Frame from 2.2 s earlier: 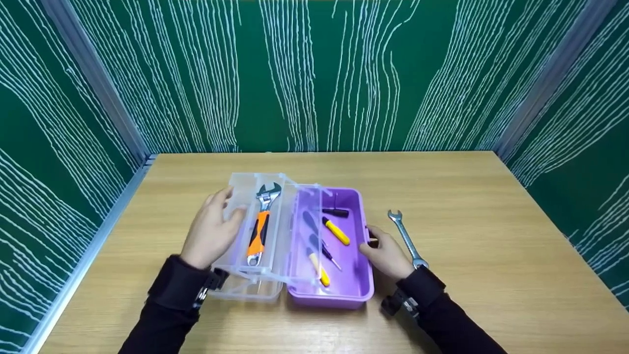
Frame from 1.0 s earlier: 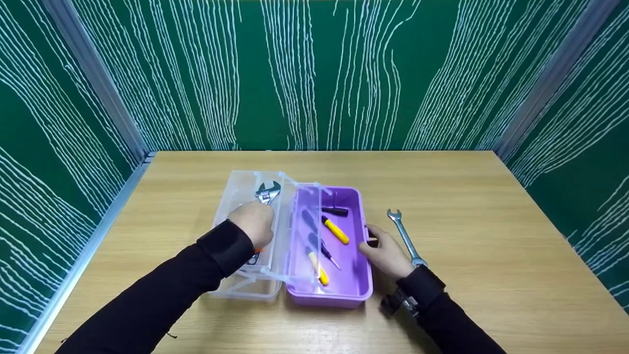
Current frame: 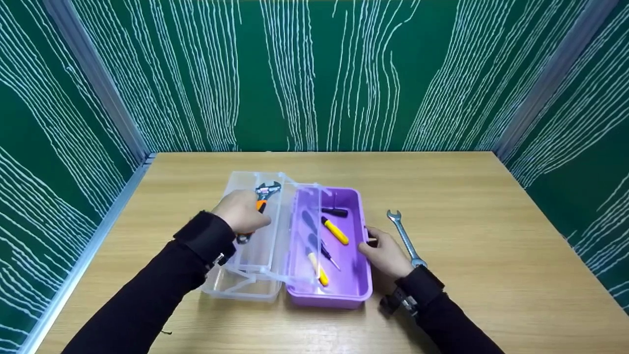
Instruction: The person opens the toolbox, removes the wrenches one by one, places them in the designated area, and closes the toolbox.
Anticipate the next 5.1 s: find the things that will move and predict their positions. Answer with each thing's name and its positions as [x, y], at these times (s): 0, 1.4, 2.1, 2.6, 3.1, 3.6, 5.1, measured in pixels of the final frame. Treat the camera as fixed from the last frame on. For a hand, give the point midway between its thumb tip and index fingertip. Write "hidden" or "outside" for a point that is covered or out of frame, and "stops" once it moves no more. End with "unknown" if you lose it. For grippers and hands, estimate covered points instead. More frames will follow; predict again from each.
adjustable wrench with orange and black handle: [257, 211] [256, 192] [318, 222] [333, 224] [339, 224] [390, 207] [440, 232]
left hand: [272, 216] [272, 192] [325, 228] [340, 235] [342, 238] [281, 218] [229, 226]
right hand: [372, 234] [374, 223] [345, 227] [338, 234] [347, 226] [399, 203] [446, 227]

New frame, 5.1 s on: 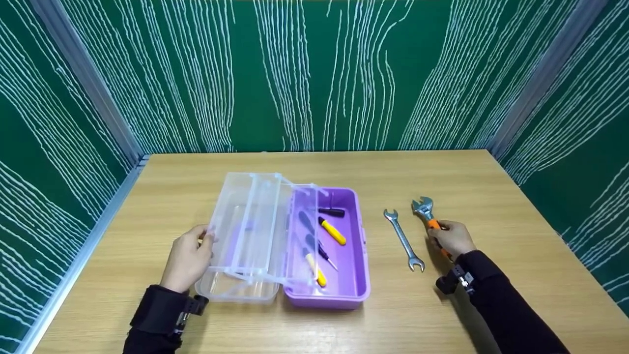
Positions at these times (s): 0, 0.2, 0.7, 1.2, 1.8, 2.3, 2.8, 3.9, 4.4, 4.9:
left hand: [225, 228] [225, 228] [226, 228] [225, 228] [225, 227] [226, 228] [225, 228] [217, 236] [232, 257] [229, 245]
right hand: [443, 226] [444, 227] [447, 231] [449, 236] [447, 233] [406, 211] [368, 226] stops

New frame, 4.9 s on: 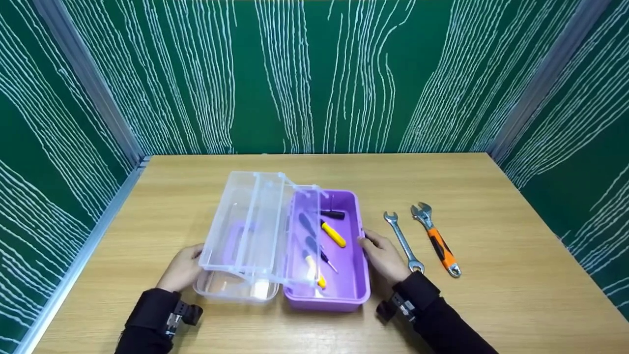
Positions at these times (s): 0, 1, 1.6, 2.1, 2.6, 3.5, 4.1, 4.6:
purple toolbox with clear lid: [290, 243] [295, 239] [309, 237] [321, 236] [322, 237] stops
left hand: [229, 246] [228, 212] [268, 210] [322, 223] [362, 243] [384, 261] stops
right hand: [369, 230] [370, 229] [370, 230] [370, 230] [372, 229] [372, 229] [375, 236] [373, 244]

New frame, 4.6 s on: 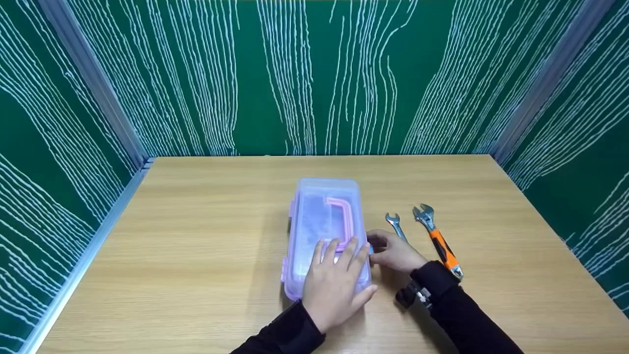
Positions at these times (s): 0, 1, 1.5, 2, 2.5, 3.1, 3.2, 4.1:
right hand: [375, 245] [387, 229] [382, 225] [379, 227] [377, 231] stops

